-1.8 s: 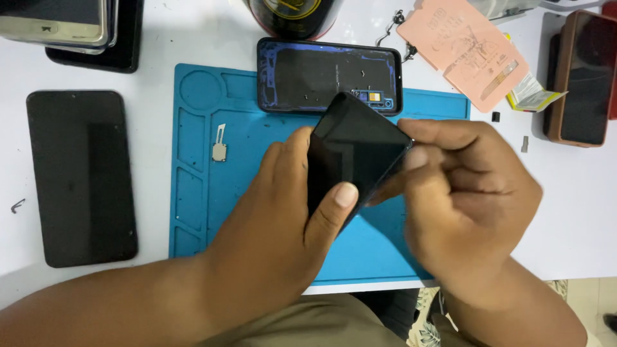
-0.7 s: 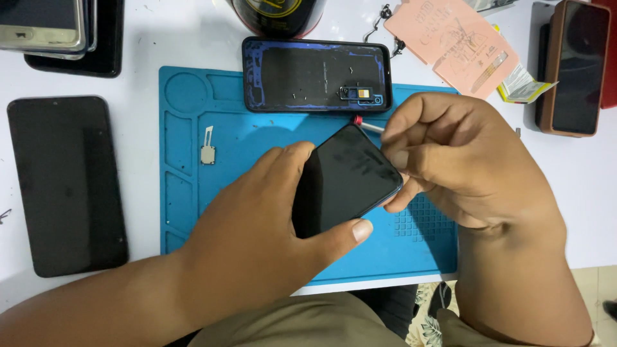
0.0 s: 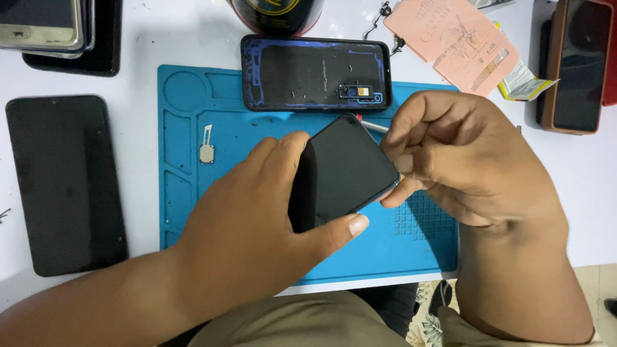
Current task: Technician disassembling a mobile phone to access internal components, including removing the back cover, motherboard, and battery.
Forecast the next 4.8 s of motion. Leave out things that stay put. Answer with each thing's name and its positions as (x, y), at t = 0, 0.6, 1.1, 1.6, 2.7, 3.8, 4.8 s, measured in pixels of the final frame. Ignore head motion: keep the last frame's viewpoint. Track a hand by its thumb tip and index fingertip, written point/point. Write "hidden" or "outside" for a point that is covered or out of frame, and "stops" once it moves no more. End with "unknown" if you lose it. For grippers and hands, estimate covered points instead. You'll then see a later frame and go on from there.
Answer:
smartphone body with black screen and white battery: (330, 181) (332, 190) (334, 198) (356, 120) (227, 125) (287, 186) (309, 180)
blue plastic phone midframe: hidden hidden hidden hidden (239, 146) (313, 188) hidden
left hand: (358, 222)/(312, 166) (359, 231)/(313, 183) (362, 245)/(329, 176) (302, 156)/(197, 41) (235, 136)/(210, 66) (260, 169)/(258, 87) (317, 188)/(288, 104)
right hand: (405, 166)/(390, 148) (412, 164)/(389, 130) (397, 153)/(358, 132) (430, 148)/(466, 92) (317, 243)/(305, 215) (337, 232)/(325, 163) (349, 191)/(362, 131)

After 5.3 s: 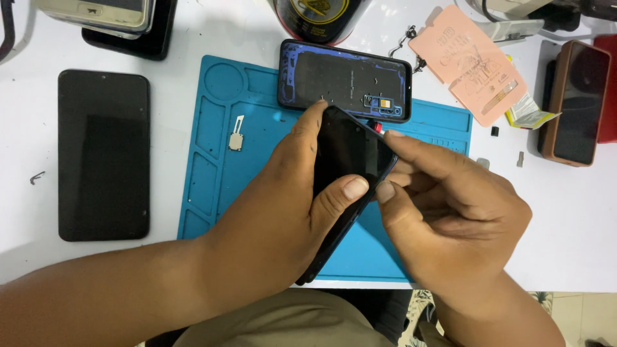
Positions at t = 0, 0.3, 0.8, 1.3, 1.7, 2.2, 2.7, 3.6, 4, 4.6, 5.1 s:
smartphone body with black screen and white battery: (343, 169) (343, 168) (346, 173) (322, 221) (311, 216) (307, 211) (304, 196) (294, 162) (202, 101) (287, 140) (301, 146)
blue plastic phone midframe: hidden hidden hidden (330, 223) (321, 216) (332, 220) (365, 228) (394, 205) (409, 89) (365, 81) (353, 76)
orange flex cable marked 2: hidden hidden hidden hidden (326, 233) (329, 236) (322, 209) (309, 173) (229, 97) (300, 147) (312, 153)
orange flex cable marked 1: hidden hidden hidden hidden (319, 224) (317, 233) (309, 204) (294, 167) (201, 96) (282, 151) (294, 157)
left hand: (357, 180)/(320, 103) (357, 182)/(320, 106) (377, 212)/(319, 107) (363, 165)/(376, 194) (350, 142)/(403, 195) (340, 134)/(401, 202) (317, 110)/(395, 173) (267, 79)/(360, 116) (108, 15)/(253, 21) (227, 75)/(323, 62) (254, 84)/(330, 79)
right hand: (381, 179)/(398, 137) (391, 170)/(399, 140) (399, 158)/(392, 143) (403, 141)/(393, 127) (393, 154)/(398, 134) (404, 153)/(415, 137) (430, 161)/(422, 132) (429, 134)/(425, 109) (491, 84)/(501, 48) (418, 89)/(416, 76) (487, 236)/(439, 196)

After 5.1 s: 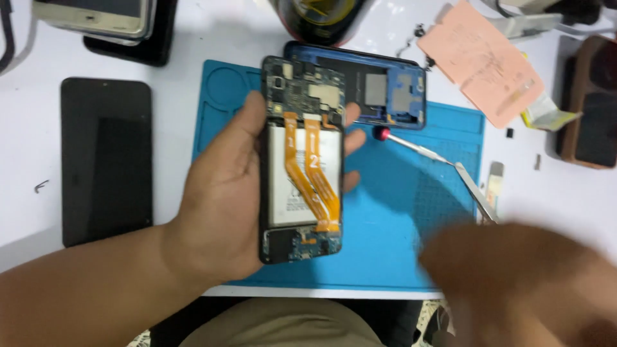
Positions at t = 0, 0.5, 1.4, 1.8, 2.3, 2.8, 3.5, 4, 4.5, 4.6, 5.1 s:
smartphone body with black screen and white battery: (303, 161) (325, 147) (338, 181) (330, 187) (333, 198) (332, 198) (329, 202) stops
orange flex cable marked 2: (314, 169) (334, 166) (347, 196) (341, 202) (343, 211) (344, 212) stops
orange flex cable marked 1: (296, 173) (314, 169) (330, 197) (327, 204) (329, 212) (331, 213) stops
left hand: (253, 98)/(334, 90) (271, 90)/(361, 109) (314, 132)/(384, 146) (313, 139)/(372, 159) (325, 151)/(374, 170) (323, 150)/(377, 164) (328, 157)/(353, 208) (338, 160)/(343, 218) (337, 160)/(347, 211) (333, 155)/(355, 209) (324, 157)/(371, 194)
right hand: (506, 264)/(451, 215) (501, 301)/(446, 267) (394, 179)/(376, 159) (381, 183)/(370, 161) (367, 180)/(375, 175) (373, 181)/(381, 173) (359, 195)/(363, 178) (358, 191)/(368, 189) (360, 190)/(372, 190) (364, 187)/(376, 187) (372, 200)/(362, 175)

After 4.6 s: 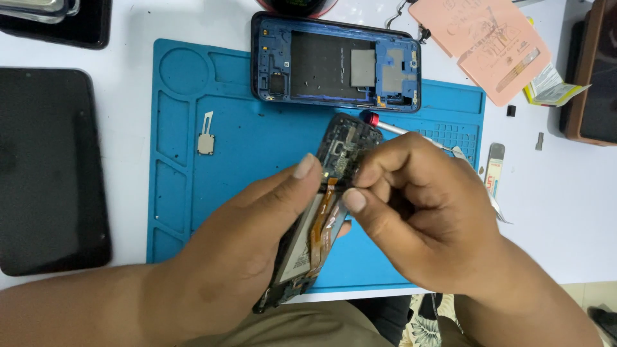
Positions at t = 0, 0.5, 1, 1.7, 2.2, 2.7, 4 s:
smartphone body with black screen and white battery: (314, 214) (315, 213) (322, 224) (329, 226) (327, 227) (298, 187) (246, 153)
orange flex cable marked 2: (328, 227) (328, 227) (329, 239) (329, 244) (327, 245) (312, 196) (271, 156)
orange flex cable marked 1: (316, 228) (314, 229) (319, 238) (316, 254) (316, 252) (293, 199) (252, 164)
left hand: (313, 155)/(341, 218) (300, 159)/(360, 197) (314, 176)/(344, 227) (330, 183)/(356, 229) (327, 186)/(352, 229) (256, 129)/(339, 144) (174, 110)/(264, 70)
right hand: (351, 192)/(365, 191) (361, 209)/(348, 179) (340, 206)/(347, 189) (341, 204)/(357, 204) (340, 204)/(357, 204) (363, 201)/(367, 177) (316, 213)/(314, 208)

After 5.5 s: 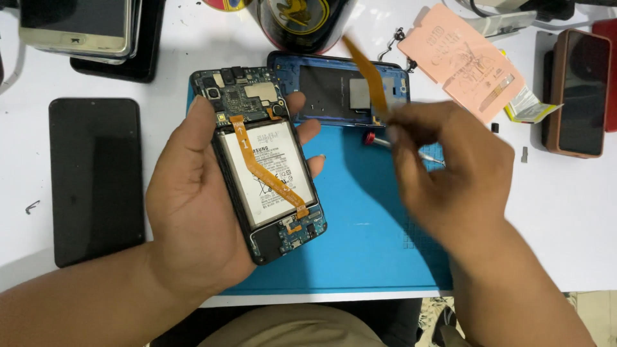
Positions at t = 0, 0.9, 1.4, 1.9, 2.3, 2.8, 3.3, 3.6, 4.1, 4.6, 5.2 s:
smartphone body with black screen and white battery: (258, 162) (293, 179) (277, 169) (273, 173) (271, 173) (275, 172) (267, 161) (266, 158) (266, 160) (311, 189) (332, 202)
orange flex cable marked 2: (371, 77) (359, 106) stops
orange flex cable marked 1: (258, 171) (287, 194) (278, 184) (280, 182) (281, 181) (282, 189) (295, 175) (307, 150) (344, 115) (356, 111) (356, 111)
left hand: (196, 110)/(273, 87) (234, 121)/(322, 107) (218, 118)/(305, 104) (226, 128)/(299, 118) (229, 130)/(299, 112) (290, 154)/(301, 110) (294, 151)/(287, 92) (259, 129)/(292, 89) (232, 121)/(286, 87) (258, 134)/(341, 117) (282, 146)/(361, 141)
right hand: (395, 130)/(394, 126) (369, 180)/(362, 165) (327, 234)/(319, 203) (315, 213)/(318, 215) (317, 212)/(329, 222) (330, 237)/(319, 217) (331, 201)/(340, 188) (361, 177)/(366, 167) (397, 115)/(398, 111) (394, 138)/(395, 127) (391, 161)/(385, 150)

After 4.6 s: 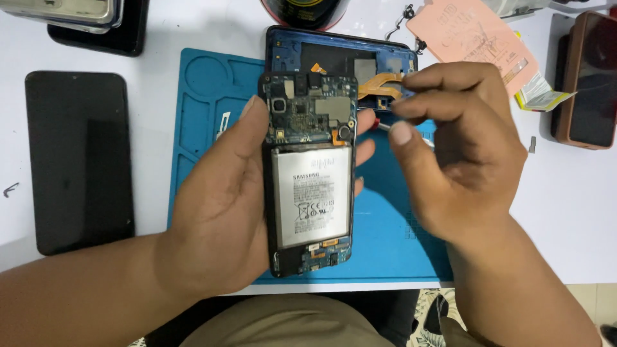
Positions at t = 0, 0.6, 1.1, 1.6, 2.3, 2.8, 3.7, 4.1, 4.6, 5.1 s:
smartphone body with black screen and white battery: (309, 173) (332, 188) (328, 193) (332, 195) (330, 192) (330, 194) (331, 194) (330, 195) (312, 229) (306, 234)
left hand: (252, 110)/(344, 95) (278, 125)/(365, 123) (293, 137)/(363, 149) (301, 138)/(375, 151) (295, 135)/(371, 138) (298, 138)/(369, 141) (299, 137)/(371, 148) (301, 137)/(374, 149) (304, 142)/(372, 189) (316, 145)/(371, 212)
right hand: (401, 120)/(402, 107) (397, 145)/(391, 132) (381, 148)/(386, 142) (381, 146)/(392, 145) (376, 152)/(376, 147) (374, 159)/(378, 153) (383, 146)/(384, 141) (385, 147)/(393, 142) (396, 157)/(380, 162) (389, 174)/(378, 191)

